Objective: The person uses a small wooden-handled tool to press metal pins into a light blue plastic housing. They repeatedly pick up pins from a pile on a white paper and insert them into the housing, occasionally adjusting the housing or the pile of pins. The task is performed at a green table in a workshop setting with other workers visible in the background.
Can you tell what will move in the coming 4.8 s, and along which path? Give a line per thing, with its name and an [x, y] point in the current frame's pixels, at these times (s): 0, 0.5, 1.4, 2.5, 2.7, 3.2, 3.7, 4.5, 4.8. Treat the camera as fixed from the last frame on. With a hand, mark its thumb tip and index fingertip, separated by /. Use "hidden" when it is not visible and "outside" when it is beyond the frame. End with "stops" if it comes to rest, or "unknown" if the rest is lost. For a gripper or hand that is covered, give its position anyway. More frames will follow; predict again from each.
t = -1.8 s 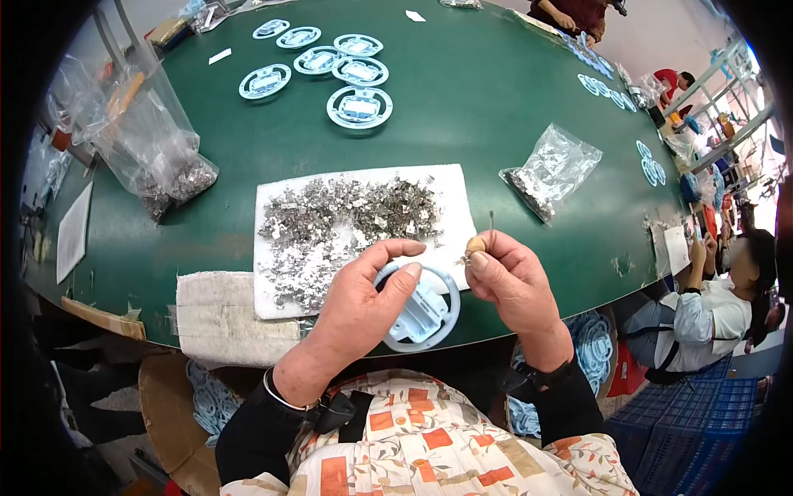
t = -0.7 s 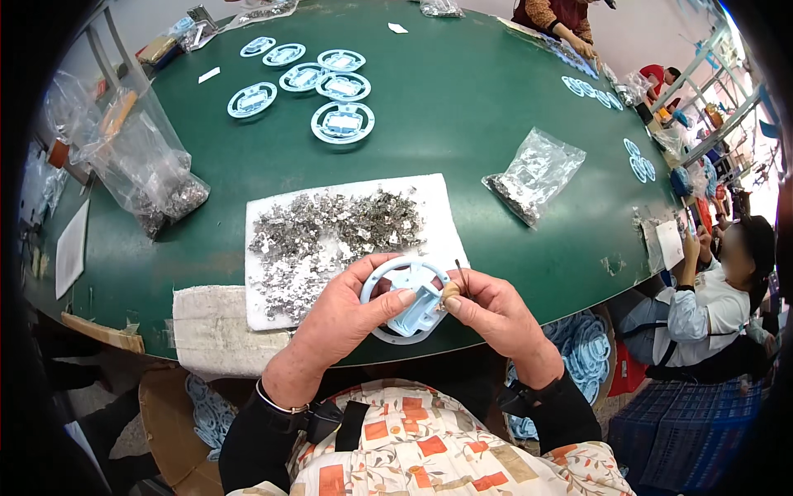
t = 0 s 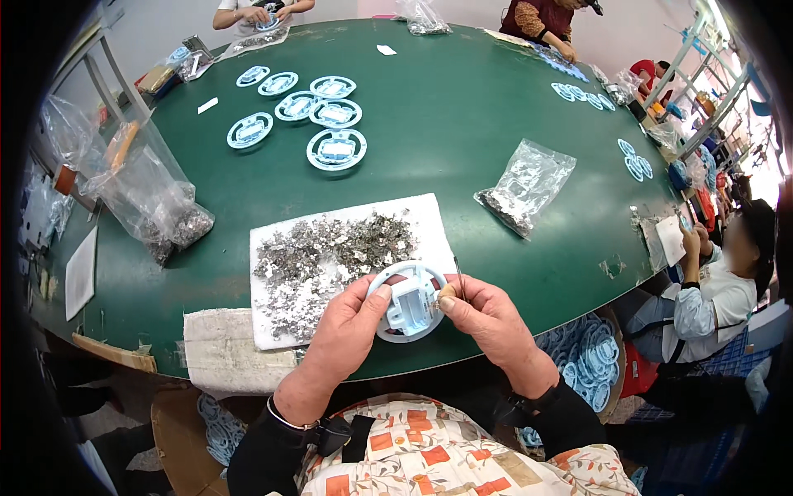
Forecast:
light blue round plastic housing: [408, 301] [406, 313] [406, 322] [417, 341] [403, 331] [374, 320] [389, 312] [358, 360] [348, 355]
thin metal pressing tool: [460, 278] [441, 295] [440, 290] [455, 292] [473, 281] [461, 287] [448, 293] [445, 261] [411, 266]
left hand: [388, 288]/[405, 282] [390, 285]/[397, 281] [393, 289]/[401, 288] [399, 327]/[416, 290] [389, 300]/[408, 278] [371, 286]/[407, 293] [373, 290]/[378, 260] [342, 356]/[348, 322] [317, 338]/[332, 310]
right hand: [443, 300]/[434, 304] [442, 304]/[444, 298] [433, 298]/[439, 289] [433, 306]/[428, 314] [446, 289]/[429, 305] [405, 304]/[419, 300] [441, 304]/[428, 316] [430, 276]/[411, 279] [397, 276]/[392, 264]

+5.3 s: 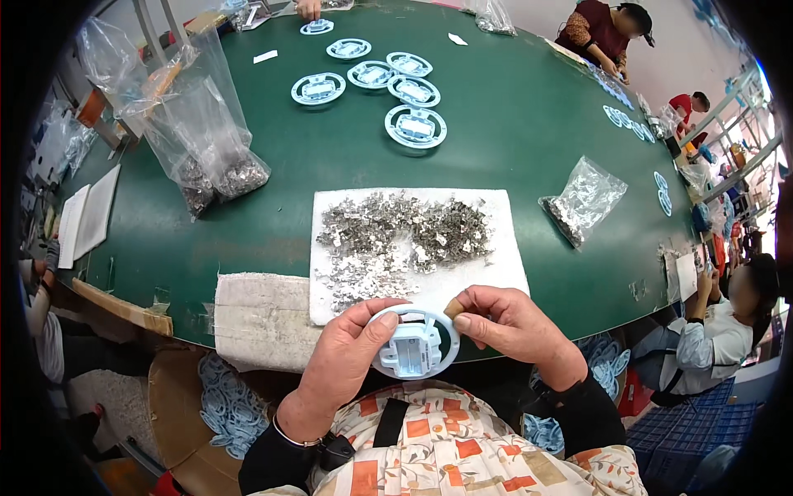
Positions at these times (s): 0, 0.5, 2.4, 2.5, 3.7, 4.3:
light blue round plastic housing: [413, 342] [428, 345] [435, 345] [433, 345] [449, 371] [443, 366]
thin metal pressing tool: hidden hidden [470, 270] [468, 270] [435, 281] [422, 281]
left hand: [389, 315]/[404, 303] [407, 317]/[418, 308] [428, 341]/[430, 312] [427, 338]/[431, 310] [444, 353]/[456, 345] [439, 346]/[451, 337]
right hand: [453, 320]/[447, 316] [472, 286]/[469, 282] [473, 278]/[473, 269] [470, 277]/[470, 268] [437, 289]/[432, 278] [424, 283]/[425, 275]

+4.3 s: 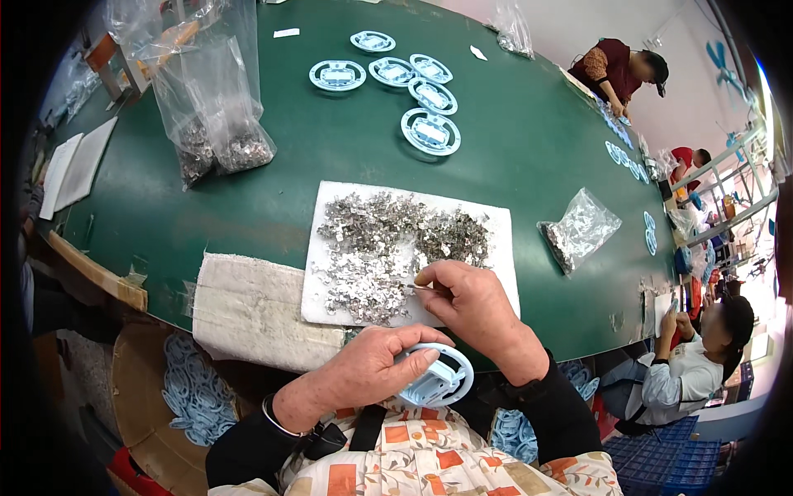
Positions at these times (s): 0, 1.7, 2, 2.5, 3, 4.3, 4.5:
light blue round plastic housing: [435, 376] [433, 361] [416, 364] [387, 314] [393, 308] [370, 288] [361, 276]
thin metal pressing tool: [421, 288] [441, 229] [456, 228] [443, 243] [472, 220] [470, 215] [452, 222]
left hand: [434, 356]/[445, 347] [423, 338]/[436, 326] [415, 305]/[425, 297] [409, 253]/[403, 253] [417, 247]/[406, 244] [396, 237]/[390, 241] [384, 226]/[378, 233]
right hand: [424, 290]/[425, 283] [437, 246]/[443, 238] [443, 248]/[449, 239] [439, 256]/[447, 249] [440, 241]/[444, 249] [445, 233]/[445, 240] [435, 241]/[438, 246]

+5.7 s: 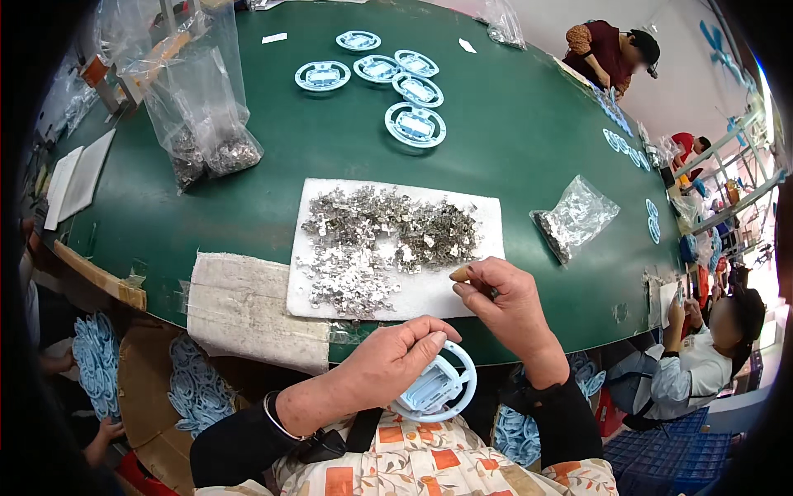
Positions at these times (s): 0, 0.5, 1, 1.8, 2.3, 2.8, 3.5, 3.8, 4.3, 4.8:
light blue round plastic housing: [434, 383] [419, 390] [425, 362] [436, 338] [436, 336] [437, 336] [433, 337] [429, 328] [458, 353] [428, 322]
thin metal pressing tool: [477, 280] [411, 293] [449, 310] [469, 313] [454, 312] [465, 307] [480, 302] [486, 299] [489, 305] [476, 301]
left hand: [445, 343]/[451, 343] [430, 354]/[440, 354] [420, 322]/[435, 316] [425, 296]/[432, 288] [423, 291]/[431, 285] [419, 291]/[432, 286] [422, 293]/[432, 288] [412, 292]/[430, 285] [438, 333]/[464, 297] [445, 321]/[465, 303]
right hand: [460, 289]/[461, 276] [412, 300]/[406, 286] [459, 309]/[461, 309] [458, 323]/[462, 318] [460, 325]/[458, 307] [477, 334]/[459, 309] [466, 344]/[464, 328] [481, 314]/[481, 301] [487, 311]/[466, 307] [452, 319]/[458, 318]

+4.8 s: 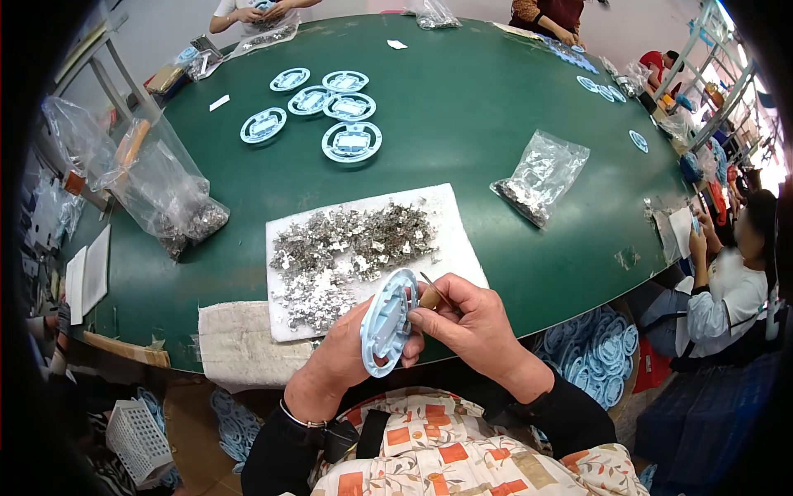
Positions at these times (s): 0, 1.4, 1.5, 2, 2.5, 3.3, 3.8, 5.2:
light blue round plastic housing: [389, 322] [415, 333] [412, 333] [415, 343] [402, 350] [284, 291] [264, 308] [267, 339]
thin metal pressing tool: [436, 291] [445, 261] [449, 258] [439, 290] [439, 261] [361, 363] [358, 341] [300, 214]
left hand: [402, 318]/[425, 296] [398, 303]/[411, 294] [398, 300]/[413, 290] [408, 294]/[422, 293] [407, 321]/[413, 311] [236, 242]/[255, 230] [217, 267]/[236, 253] [233, 303]/[247, 293]
right hand: [415, 314]/[424, 312] [447, 267]/[446, 255] [445, 269]/[446, 260] [424, 299]/[423, 289] [434, 267]/[439, 256] [374, 362]/[360, 343] [370, 334]/[362, 326] [306, 218]/[302, 212]

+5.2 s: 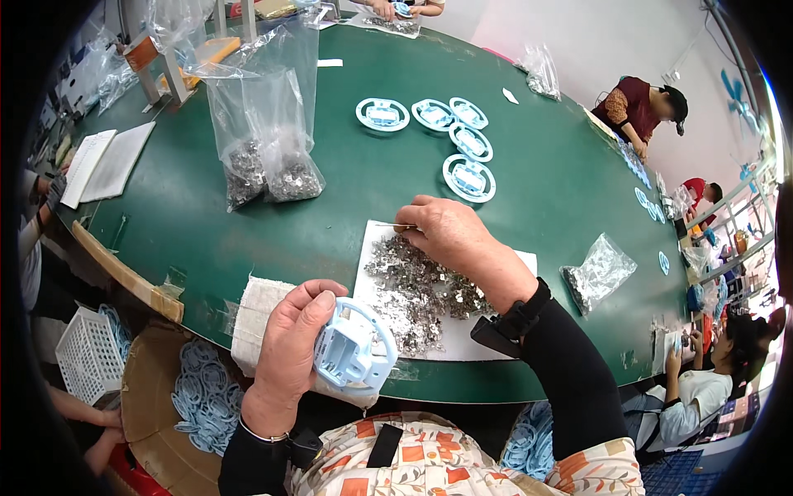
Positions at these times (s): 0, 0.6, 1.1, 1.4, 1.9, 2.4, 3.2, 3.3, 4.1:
light blue round plastic housing: [352, 347] [413, 351] [440, 362] [444, 366] [447, 363] [449, 363] [455, 362] stops
thin metal pressing tool: [403, 226] [448, 293] [469, 312] [470, 324] [488, 350] [470, 347] [514, 332] [519, 333] [541, 358]
left hand: [324, 296]/[341, 290] [422, 298]/[420, 298] [455, 317]/[449, 318] [460, 325]/[455, 328] [446, 318]/[461, 311] [452, 327]/[462, 316] [446, 324]/[459, 305] [450, 327]/[463, 308] [459, 330]/[480, 328]
right hand: [409, 233]/[405, 224] [441, 302]/[443, 294] [469, 321]/[475, 313] [479, 327]/[478, 322] [483, 355]/[488, 350] [481, 356]/[490, 353] [495, 343]/[482, 333] [497, 345]/[483, 337] [519, 362]/[505, 349]

